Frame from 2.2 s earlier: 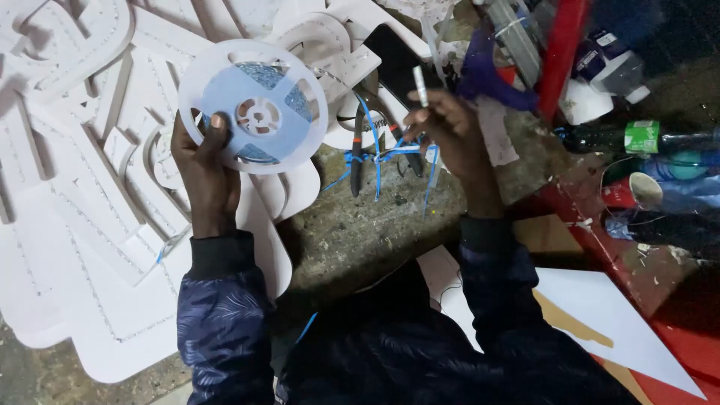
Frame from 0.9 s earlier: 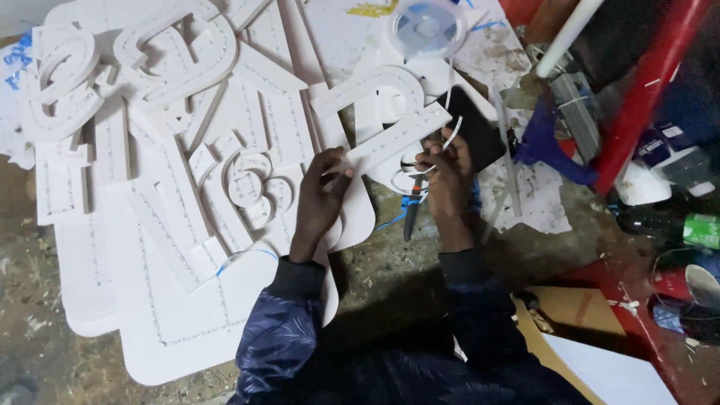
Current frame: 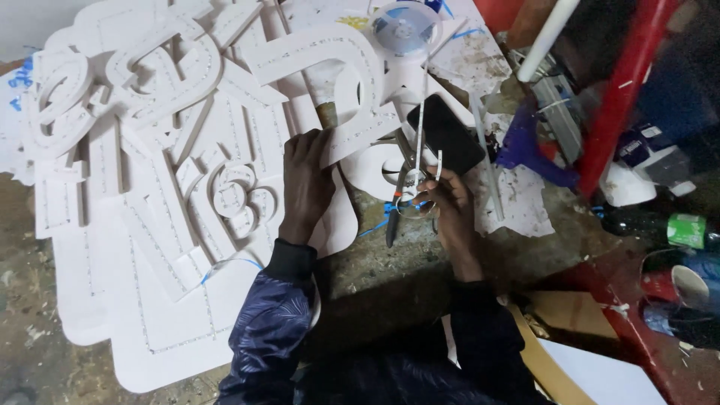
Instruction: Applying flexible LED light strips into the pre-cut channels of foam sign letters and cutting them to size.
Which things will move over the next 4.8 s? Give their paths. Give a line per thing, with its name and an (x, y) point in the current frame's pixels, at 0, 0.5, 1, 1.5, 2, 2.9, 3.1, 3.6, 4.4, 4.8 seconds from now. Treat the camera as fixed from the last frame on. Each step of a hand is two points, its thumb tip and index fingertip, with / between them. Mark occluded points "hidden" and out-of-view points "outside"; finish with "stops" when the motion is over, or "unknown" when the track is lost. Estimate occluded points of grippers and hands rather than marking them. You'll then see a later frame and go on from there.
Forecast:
white foam letter n: (332, 84) (187, 95) stops
white foam letter a: (377, 163) (377, 163) (391, 143) (398, 147) (366, 142) (348, 247) (346, 257) (357, 243) (336, 237) (337, 238)
white flexible LED strip: (436, 169) (415, 159) (420, 150) (436, 153) (440, 176) (367, 195) (365, 197) (371, 195) (338, 178) (334, 175)
left hand: (330, 166)/(330, 130) (314, 155)/(281, 116) (384, 169)/(375, 135) (386, 161)/(383, 132) (342, 158)/(333, 127) (330, 236)/(334, 214) (324, 224)/(324, 204) (348, 194)/(348, 173) (335, 189)/(335, 170) (327, 176)/(334, 170)
right hand: (430, 183)/(430, 169) (405, 182)/(406, 166) (378, 196)/(387, 164) (409, 202)/(408, 175) (436, 204)/(437, 180) (370, 202)/(367, 205) (368, 207)/(364, 211) (380, 201)/(372, 210) (346, 181)/(347, 193) (345, 183)/(346, 193)

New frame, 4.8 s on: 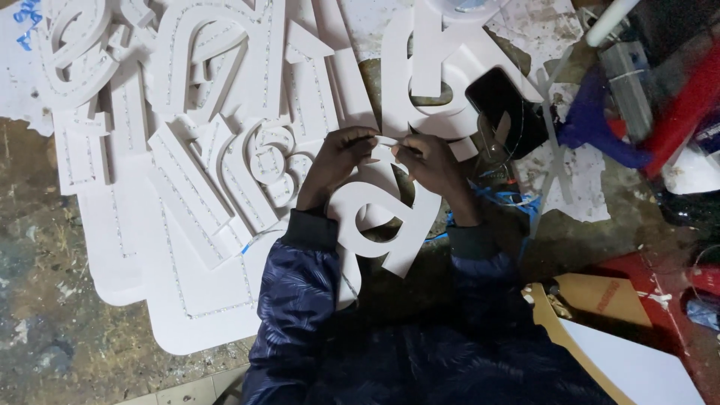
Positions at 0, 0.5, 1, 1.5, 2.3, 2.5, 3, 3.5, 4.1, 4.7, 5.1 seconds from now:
white foam letter a: (385, 210) (385, 210) (385, 210) (385, 210) (376, 190) (379, 190) (381, 192) (380, 193) (385, 198) (367, 197) (368, 196)
white flexible LED strip: (385, 141) (385, 143) (385, 142) (385, 143) (381, 133) (383, 130) (374, 132) (375, 134) (374, 141) (363, 142) (357, 143)
left hand: (377, 142)/(383, 135) (375, 137)/(381, 135) (379, 137)/(381, 138) (386, 150)/(382, 144) (357, 133)/(351, 122) (357, 132)/(356, 118) (357, 132)/(361, 123) (368, 131)/(360, 127) (373, 137)/(363, 135) (342, 138)/(333, 137) (339, 142)/(331, 141)
right hand: (398, 151)/(396, 162) (392, 149)/(392, 163) (390, 147)/(393, 157) (389, 149)/(393, 155) (473, 108)/(471, 95) (406, 129)/(405, 110) (392, 136)/(382, 134) (390, 137)/(380, 139) (392, 150)/(377, 151) (387, 151)/(379, 147) (390, 152)/(370, 150)

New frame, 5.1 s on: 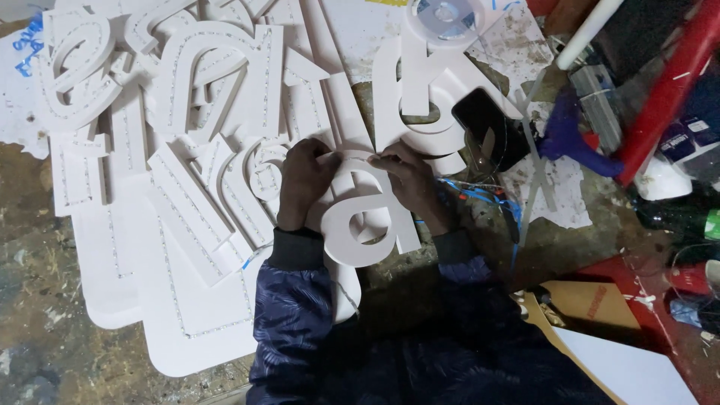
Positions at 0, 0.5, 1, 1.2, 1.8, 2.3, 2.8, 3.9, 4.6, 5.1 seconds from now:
white foam letter a: (369, 207) (367, 204) (410, 207) (415, 207) (391, 210) (390, 211) (389, 211) (388, 211) (391, 213) (368, 202)
white flexible LED strip: (356, 159) (369, 152) (399, 154) (401, 157) (369, 154) (370, 155) (375, 155) (384, 163) (393, 166) (367, 157)
left hand: (339, 158)/(329, 157) (348, 148)/(332, 150) (383, 159)/(367, 175) (386, 164)/(372, 175) (374, 154)/(367, 159) (370, 154)/(359, 159) (361, 155)/(364, 153) (375, 157)/(361, 159) (391, 160)/(360, 158) (357, 147)/(327, 152)
right hand: (387, 166)/(368, 165) (394, 163)/(386, 152) (417, 153)/(407, 145) (421, 156)/(411, 150) (385, 154)/(377, 154) (392, 161)/(378, 159) (395, 158)/(382, 156) (399, 172)/(391, 165) (407, 184)/(394, 176) (386, 168)/(375, 167)

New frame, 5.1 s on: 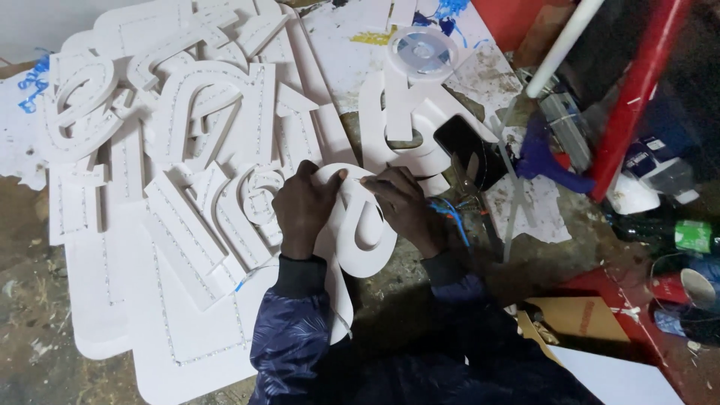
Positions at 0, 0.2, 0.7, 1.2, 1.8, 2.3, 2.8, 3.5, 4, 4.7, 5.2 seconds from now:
white foam letter a: (356, 219) (355, 222) (352, 222) (356, 241) (334, 234) (335, 229) (354, 232) (370, 232) (372, 231) (366, 242) (359, 230)
white flexible LED strip: (354, 178) (351, 179) (349, 180) (350, 204) (351, 191) (334, 186) (354, 193) (368, 189) (369, 183) (366, 193) (353, 188)
blue adhesive backing ribbon: (450, 215) (450, 215) (450, 215) (450, 215) (417, 195) (440, 174) (438, 184) stops
left hand: (344, 168)/(316, 175) (339, 170)/(313, 179) (336, 175)/(313, 180) (340, 206)/(324, 197) (315, 198)/(313, 192) (312, 198)/(304, 194) (337, 215)/(325, 205) (368, 210)/(372, 189) (358, 199)/(359, 192) (368, 187)/(360, 197) (341, 180)/(338, 183)
right hand: (372, 188)/(362, 186) (370, 186)/(361, 187) (375, 191)/(361, 190) (369, 204)/(359, 205) (408, 183)/(407, 179) (386, 186)/(378, 160) (380, 170)/(374, 162) (380, 165)/(372, 163) (380, 165)/(379, 160) (379, 184)/(374, 181) (369, 189)/(363, 181)

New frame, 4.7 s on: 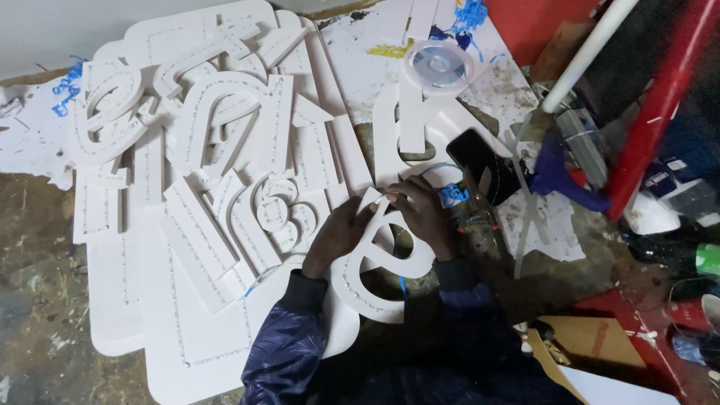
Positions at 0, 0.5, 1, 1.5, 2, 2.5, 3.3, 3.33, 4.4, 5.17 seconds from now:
white foam letter a: (377, 253) (370, 241) (373, 242) (375, 242) (372, 245) (365, 245) (365, 244) (365, 244) (373, 249) (377, 250)
white flexible LED strip: (378, 205) (365, 199) (363, 196) (360, 196) (358, 202) (356, 203) (363, 218) stops
left hand: (380, 198)/(372, 208) (354, 191)/(351, 194) (357, 183)/(357, 193) (350, 189)/(354, 197) (357, 187)/(353, 198) (356, 184)/(352, 193) (362, 198)/(351, 178) (361, 200)/(349, 179) (362, 220)/(366, 216) (361, 222)/(361, 205)
right hand: (391, 196)/(386, 193) (381, 201)/(376, 193) (375, 203)/(362, 197) (366, 210)/(356, 201) (365, 220)/(351, 205) (366, 223)/(353, 213) (370, 220)/(367, 219) (370, 221)/(367, 219) (373, 213)/(370, 206) (371, 215)/(368, 218)

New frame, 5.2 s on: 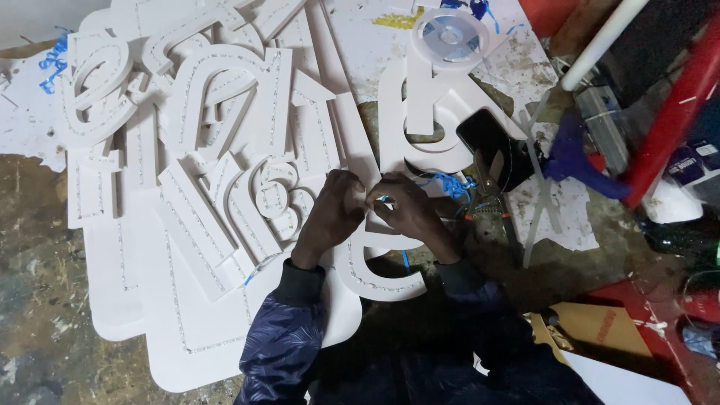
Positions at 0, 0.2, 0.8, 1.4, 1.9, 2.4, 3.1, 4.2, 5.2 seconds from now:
white foam letter a: (377, 240) (378, 240) (383, 243) (363, 231) (363, 235) (365, 236) (368, 234) (385, 242) (379, 234)
white flexible LED strip: (368, 206) (368, 207) (374, 204) (345, 183) (340, 189) (347, 183) (352, 180) (370, 193) (364, 184)
blue adhesive backing ribbon: (450, 186) (449, 184) (454, 184) (434, 152) (445, 164) stops
left hand: (361, 210)/(362, 192) (360, 212)/(363, 186) (371, 211)/(371, 183) (338, 202)/(332, 190) (340, 205)/(338, 198) (345, 198)/(339, 205) (340, 190)/(339, 204) (374, 205)/(370, 228) (358, 184)/(368, 200)
right hand: (371, 203)/(368, 206) (370, 207)/(367, 206) (381, 206)/(381, 200) (383, 181)/(365, 170) (349, 176)/(342, 178) (354, 182)/(353, 186) (370, 184)/(356, 184) (378, 183)/(369, 178) (383, 181)/(374, 182)

